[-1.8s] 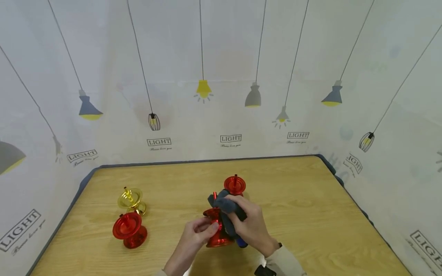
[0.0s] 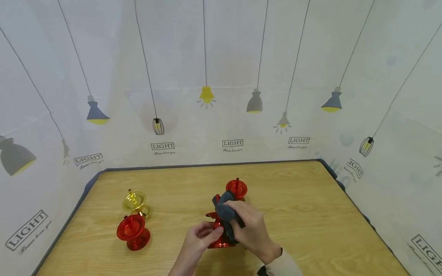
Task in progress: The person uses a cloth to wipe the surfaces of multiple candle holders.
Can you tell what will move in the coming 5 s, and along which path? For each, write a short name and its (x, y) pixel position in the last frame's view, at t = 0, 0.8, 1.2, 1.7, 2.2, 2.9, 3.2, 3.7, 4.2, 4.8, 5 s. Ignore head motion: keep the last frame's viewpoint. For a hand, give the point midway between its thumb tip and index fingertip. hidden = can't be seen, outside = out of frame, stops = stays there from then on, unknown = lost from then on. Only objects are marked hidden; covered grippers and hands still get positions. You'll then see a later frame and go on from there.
dark gray and blue cloth: (227, 213) (235, 217) (228, 215) (236, 219) (236, 234) (235, 242) (234, 238) (233, 241) (233, 240) (234, 243) (234, 245)
right hand: (226, 204) (230, 203) (227, 208) (235, 205) (233, 214) (233, 216) stops

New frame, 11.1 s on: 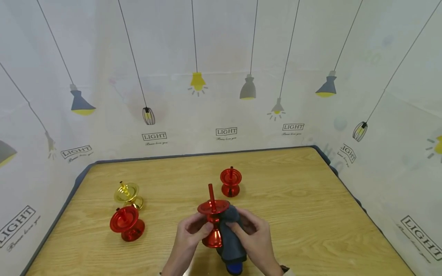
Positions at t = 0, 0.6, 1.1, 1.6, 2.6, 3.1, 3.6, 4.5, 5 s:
red candle holder: (213, 220) (213, 216) (212, 217) (212, 214) (215, 216) (217, 224) (233, 214) (243, 206) (240, 203)
dark gray and blue cloth: (232, 238) (229, 234) (230, 236) (227, 233) (230, 233) (233, 239) (253, 227) (273, 227) (268, 230)
left hand: (216, 210) (219, 209) (213, 209) (214, 209) (218, 211) (220, 215) (232, 207) (239, 201) (221, 205)
right hand: (229, 210) (227, 212) (227, 210) (226, 209) (228, 209) (229, 212) (256, 203) (281, 206) (272, 206)

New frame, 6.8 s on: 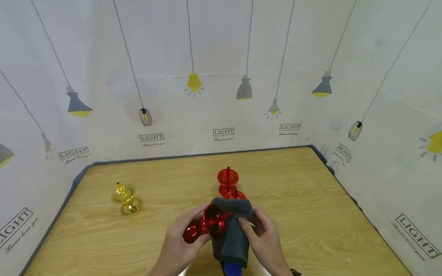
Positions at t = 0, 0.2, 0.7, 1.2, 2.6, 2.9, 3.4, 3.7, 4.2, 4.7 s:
red candle holder: (206, 225) (204, 229) (206, 241) (202, 239) (204, 233) (203, 238) (204, 236) (204, 232) (203, 241) (205, 231)
dark gray and blue cloth: (233, 234) (231, 236) (232, 244) (227, 242) (228, 240) (229, 242) (229, 240) stops
left hand: (211, 217) (213, 220) (216, 227) (210, 226) (208, 230) (211, 233) (213, 231) stops
right hand: (237, 209) (232, 212) (227, 221) (222, 218) (225, 212) (224, 214) (226, 212) (227, 209) (226, 213) (228, 208)

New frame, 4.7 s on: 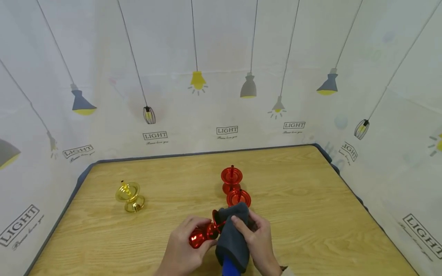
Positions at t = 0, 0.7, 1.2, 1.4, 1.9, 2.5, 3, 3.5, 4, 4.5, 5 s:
red candle holder: (209, 230) (207, 240) (208, 231) (208, 233) (205, 238) (207, 233) (211, 232) (209, 233) (207, 241) (208, 233) (205, 243)
right hand: (232, 207) (228, 213) (231, 208) (230, 209) (226, 211) (229, 209) (232, 208) (230, 209) (228, 213) (228, 209) (225, 214)

